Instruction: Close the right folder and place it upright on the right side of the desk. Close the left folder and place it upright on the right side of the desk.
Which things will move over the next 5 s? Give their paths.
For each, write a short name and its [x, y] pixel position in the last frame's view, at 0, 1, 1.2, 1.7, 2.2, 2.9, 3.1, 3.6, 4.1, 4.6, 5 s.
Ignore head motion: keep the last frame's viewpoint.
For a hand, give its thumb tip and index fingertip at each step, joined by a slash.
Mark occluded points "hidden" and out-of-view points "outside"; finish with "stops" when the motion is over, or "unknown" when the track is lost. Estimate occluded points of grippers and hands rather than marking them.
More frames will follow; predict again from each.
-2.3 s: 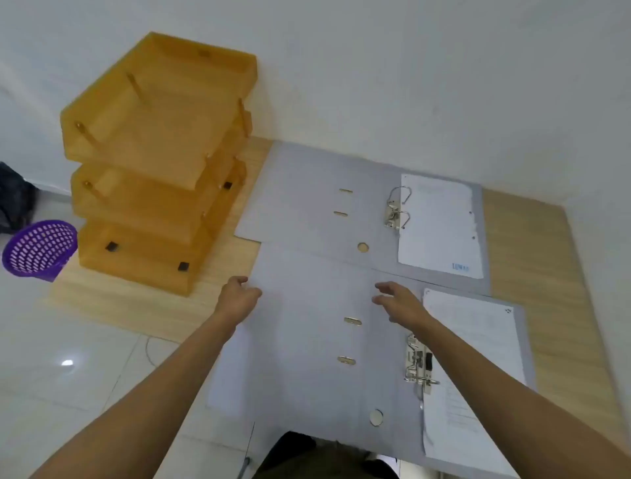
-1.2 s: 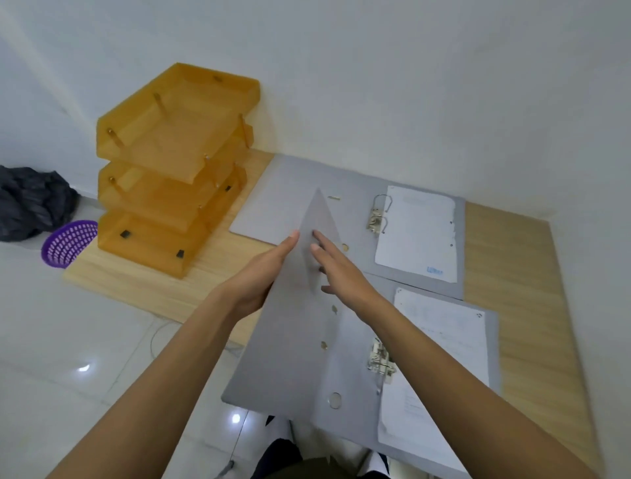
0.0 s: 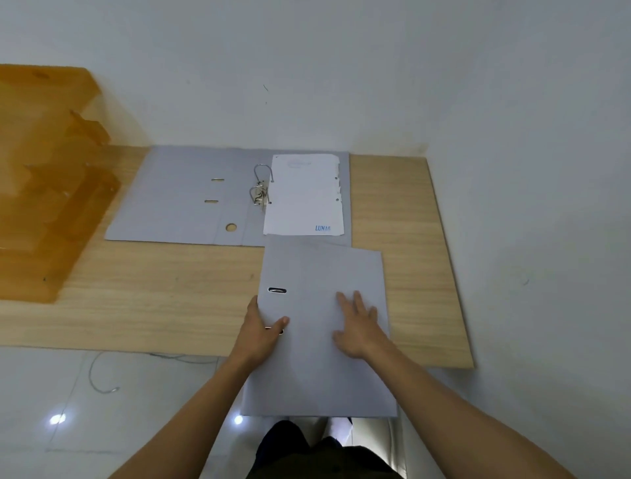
grey lever arch folder: [320, 331] [321, 272] [325, 235] [406, 178] [454, 142] [478, 121] [478, 120] [420, 115] stops
grey lever arch folder: [237, 198] [237, 198] [237, 198] [237, 198] [237, 198] [237, 198] [237, 198] [237, 198] [237, 198] [237, 198] [258, 205]
left hand: [286, 318]/[264, 297] [330, 251]/[345, 249] [347, 252]/[355, 217] [387, 234]/[387, 174] [433, 197]/[425, 149] [463, 183]/[442, 140] [463, 182]/[442, 141] [401, 189]/[394, 171] [254, 194]/[259, 187] [140, 209]/[145, 204] [130, 214]/[128, 206]
right hand: [332, 328]/[340, 292] [332, 218]/[354, 214] [329, 210]/[372, 165] [403, 229]/[420, 187] [448, 190]/[453, 185] [465, 190]/[467, 190] [459, 192]/[464, 192] [414, 196]/[415, 189] [289, 195]/[288, 191] [193, 202]/[199, 201] [181, 218]/[194, 190]

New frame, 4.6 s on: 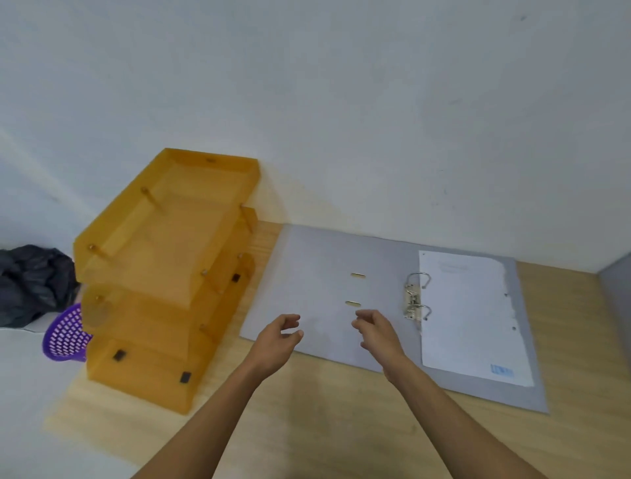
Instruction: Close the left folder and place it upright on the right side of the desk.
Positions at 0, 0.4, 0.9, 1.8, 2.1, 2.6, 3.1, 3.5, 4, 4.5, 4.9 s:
grey lever arch folder: [392, 308] [400, 310] [399, 350] [375, 349] [405, 363] [425, 360] [420, 364] [420, 367] [476, 350] [600, 330] outside
left hand: [300, 328]/[299, 315] [275, 318]/[269, 302] [263, 351]/[245, 350] [280, 278]/[316, 272] [397, 322]/[383, 295] [390, 391]/[354, 341] [389, 400]/[364, 354] [396, 359]/[383, 365] [518, 374]/[502, 361] outside outside
right hand: [354, 322]/[354, 314] [321, 322]/[333, 285] [323, 382]/[332, 336] [303, 276]/[298, 274] [397, 291]/[396, 271] [483, 358]/[506, 335] [426, 404]/[429, 356] [429, 374]/[439, 358] [516, 342]/[511, 329] outside outside

